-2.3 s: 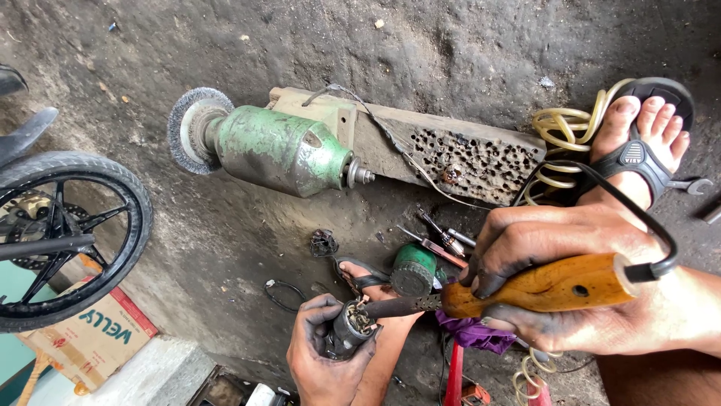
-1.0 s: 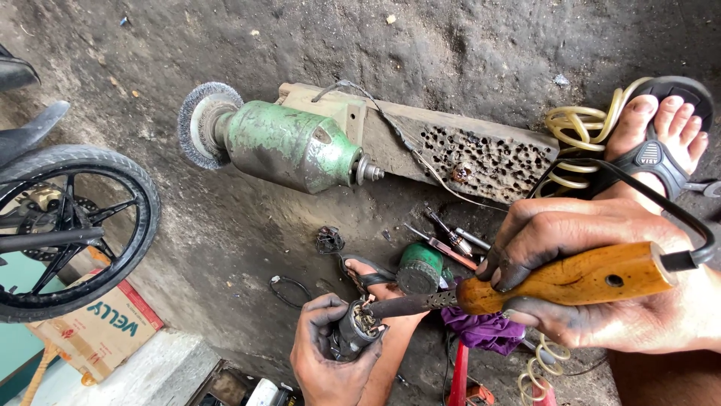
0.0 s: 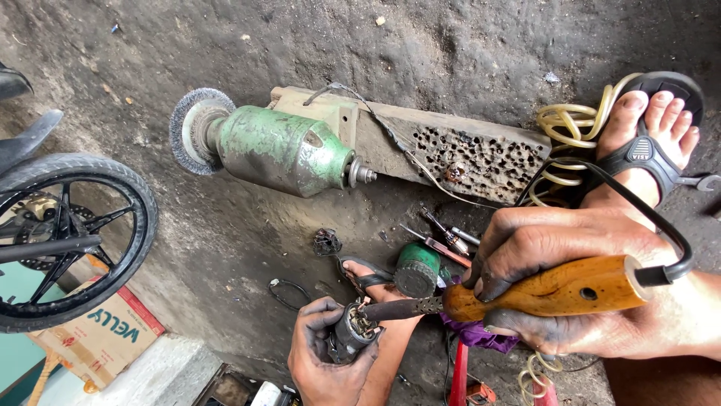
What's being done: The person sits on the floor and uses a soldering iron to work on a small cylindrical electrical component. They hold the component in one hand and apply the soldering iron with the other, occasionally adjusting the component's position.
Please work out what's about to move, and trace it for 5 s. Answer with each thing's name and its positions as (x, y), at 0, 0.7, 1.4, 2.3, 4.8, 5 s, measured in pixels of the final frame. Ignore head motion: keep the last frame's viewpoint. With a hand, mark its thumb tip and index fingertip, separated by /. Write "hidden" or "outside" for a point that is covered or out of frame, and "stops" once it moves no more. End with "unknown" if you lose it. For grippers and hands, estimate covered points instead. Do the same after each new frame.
wooden-handled soldering iron: (502, 298) (502, 297) (501, 295) (498, 296) (532, 233) (524, 253)
left hand: (379, 341)/(338, 317) (378, 341)/(337, 315) (379, 341)/(337, 315) (377, 341)/(338, 317) (377, 347)/(332, 331) (377, 349)/(336, 329)
right hand: (506, 328)/(494, 300) (505, 321)/(496, 297) (512, 330)/(494, 296) (505, 325)/(490, 297) (577, 225)/(575, 195) (566, 247)/(557, 223)

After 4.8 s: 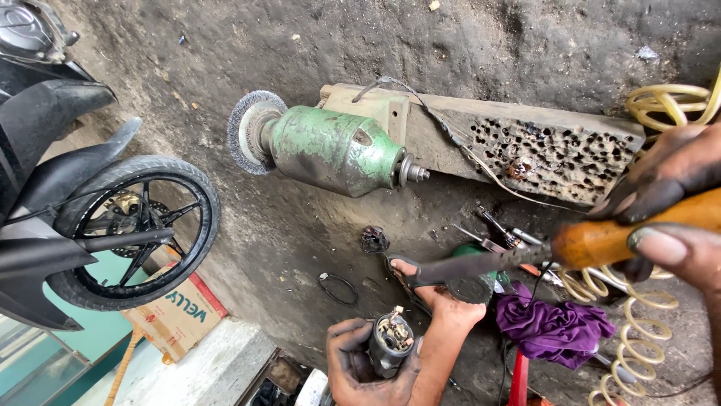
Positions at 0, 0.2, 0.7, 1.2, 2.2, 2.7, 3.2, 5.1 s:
wooden-handled soldering iron: (586, 245) (575, 266) (589, 274) (589, 266) (577, 244) hidden hidden hidden
small cylindrical metal electrical component: (390, 342) (391, 345) (397, 339) (397, 338) (403, 355) (371, 375) (364, 379) (361, 376)
left hand: (414, 353)/(369, 333) (414, 354)/(373, 331) (419, 356)/(380, 322) (423, 353)/(383, 318) (414, 383)/(407, 334) outside/(381, 357) outside/(371, 362) outside/(361, 361)
right hand: (639, 238)/(637, 205) (625, 261)/(615, 235) (612, 280)/(606, 252) (612, 272)/(605, 246) (590, 235)/(611, 231) unknown

